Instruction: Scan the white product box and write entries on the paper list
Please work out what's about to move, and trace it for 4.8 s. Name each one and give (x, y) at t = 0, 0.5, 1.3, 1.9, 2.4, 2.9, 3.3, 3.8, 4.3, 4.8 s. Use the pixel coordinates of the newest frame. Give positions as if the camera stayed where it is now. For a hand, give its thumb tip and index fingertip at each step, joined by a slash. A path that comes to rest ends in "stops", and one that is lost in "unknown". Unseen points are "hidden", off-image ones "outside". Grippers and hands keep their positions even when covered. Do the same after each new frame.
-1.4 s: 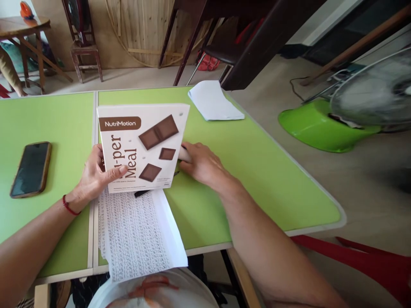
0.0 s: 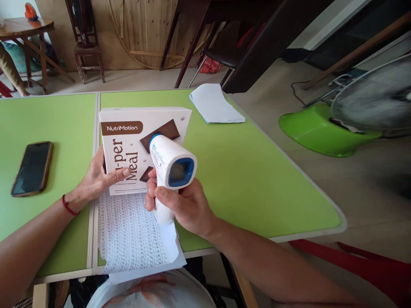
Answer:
white NutriMotion product box: (141, 151) (141, 151) (141, 150) (139, 148) (118, 122) (126, 125) stops
white and blue handheld infrared scanner: (168, 171) (166, 171) (166, 171) (171, 169) (174, 154) (181, 153) stops
black pen: (142, 194) (142, 194) (142, 194) (142, 194) (142, 194) (142, 194) (160, 168) (180, 179) (177, 180) (177, 181)
left hand: (133, 172)/(122, 150) (133, 172)/(122, 148) (130, 174)/(121, 154) (129, 171)/(121, 151) (114, 153)/(99, 130) (115, 154)/(91, 131) (156, 225)/(147, 207) (153, 227)/(150, 196) stops
right hand: (151, 192)/(149, 184) (147, 195)/(151, 186) (148, 193)/(151, 181) (157, 189)/(159, 182) (179, 163)/(174, 149) (179, 166)/(168, 159) (180, 170)/(179, 174) (158, 176)/(161, 179) (158, 176)/(162, 182) (159, 176)/(162, 183)

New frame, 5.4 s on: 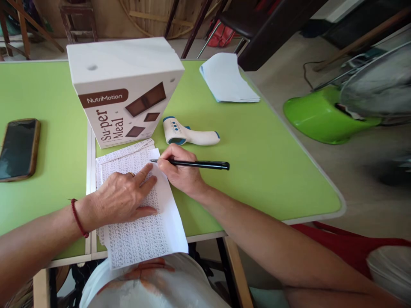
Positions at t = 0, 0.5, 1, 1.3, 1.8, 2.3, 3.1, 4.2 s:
white NutriMotion product box: (125, 92) (125, 92) (125, 92) (125, 92) (125, 92) (125, 92) (123, 93) (141, 136)
black pen: (191, 163) (193, 162) (194, 161) (193, 161) (194, 161) (195, 161) (148, 176) (149, 167)
left hand: (152, 209)/(150, 180) (151, 209)/(150, 181) (151, 209)/(150, 180) (151, 208)/(150, 180) (151, 209)/(150, 181) (151, 209)/(150, 180) (113, 133)/(91, 101) (120, 153)/(112, 126)

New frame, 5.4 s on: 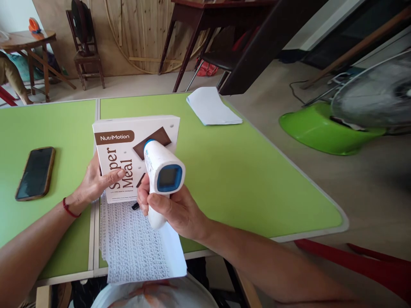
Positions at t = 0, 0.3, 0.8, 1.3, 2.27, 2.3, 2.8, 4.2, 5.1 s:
white NutriMotion product box: (136, 159) (136, 159) (136, 158) (135, 157) (116, 125) (116, 125) (128, 132) stops
white and blue handheld infrared scanner: (161, 177) (161, 177) (162, 177) (161, 177) (176, 154) (175, 154) (172, 159) (178, 160) (178, 160)
black pen: (136, 206) (136, 206) (136, 206) (136, 206) (136, 206) (136, 206) (136, 206) (189, 184) (189, 183)
left hand: (126, 172)/(124, 155) (126, 172)/(123, 154) (127, 173)/(121, 151) (127, 184)/(125, 167) (113, 156)/(102, 137) (113, 157)/(102, 137) (119, 162)/(110, 141) (158, 248)/(150, 199) (156, 246)/(150, 200)
right hand: (147, 200)/(146, 194) (147, 201)/(148, 195) (148, 200)/(147, 196) (149, 197)/(148, 191) (180, 164)/(175, 151) (179, 164)/(174, 151) (180, 165)/(168, 155) (162, 179)/(166, 185) (163, 179)/(167, 185)

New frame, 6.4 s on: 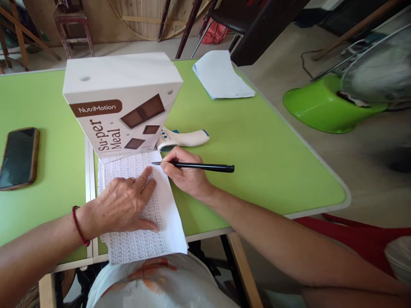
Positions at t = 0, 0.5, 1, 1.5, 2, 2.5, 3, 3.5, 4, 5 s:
white NutriMotion product box: (123, 104) (123, 104) (123, 104) (123, 104) (123, 104) (119, 109) (142, 135) (138, 139) stops
white and blue handheld infrared scanner: (180, 139) (180, 139) (180, 139) (180, 139) (180, 139) (168, 140) (233, 114) (199, 169) (180, 163) (174, 165)
black pen: (194, 166) (195, 165) (196, 165) (201, 167) (154, 182) (146, 197) stops
left hand: (153, 226)/(148, 183) (153, 226)/(147, 184) (154, 226)/(148, 183) (154, 227)/(148, 184) (92, 138)/(76, 137) (113, 142)/(96, 121) (125, 156)/(114, 136) (126, 160)/(115, 137) (129, 163)/(121, 139) (129, 165)/(124, 141)
right hand: (165, 162)/(169, 168) (165, 161)/(170, 167) (167, 161)/(171, 167) (168, 161)/(173, 166) (172, 168)/(164, 171) (174, 148)/(169, 130) (206, 130)/(207, 125) (172, 188)/(162, 172) (157, 179)/(151, 171) (148, 179)/(146, 169)

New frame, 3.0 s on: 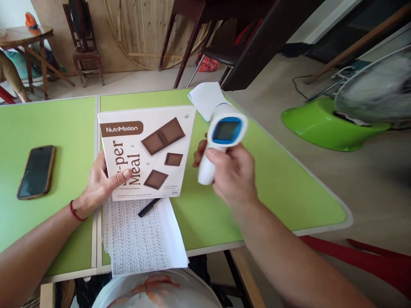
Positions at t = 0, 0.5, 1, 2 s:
white and blue handheld infrared scanner: (220, 139) (187, 183) (174, 178) (170, 180)
left hand: (132, 171)/(122, 152) (132, 173)/(123, 154) (135, 177)/(128, 156) (135, 178)/(131, 157)
right hand: (201, 150)/(202, 146) (170, 199)/(163, 185) (158, 191)/(153, 184) (151, 190)/(149, 182)

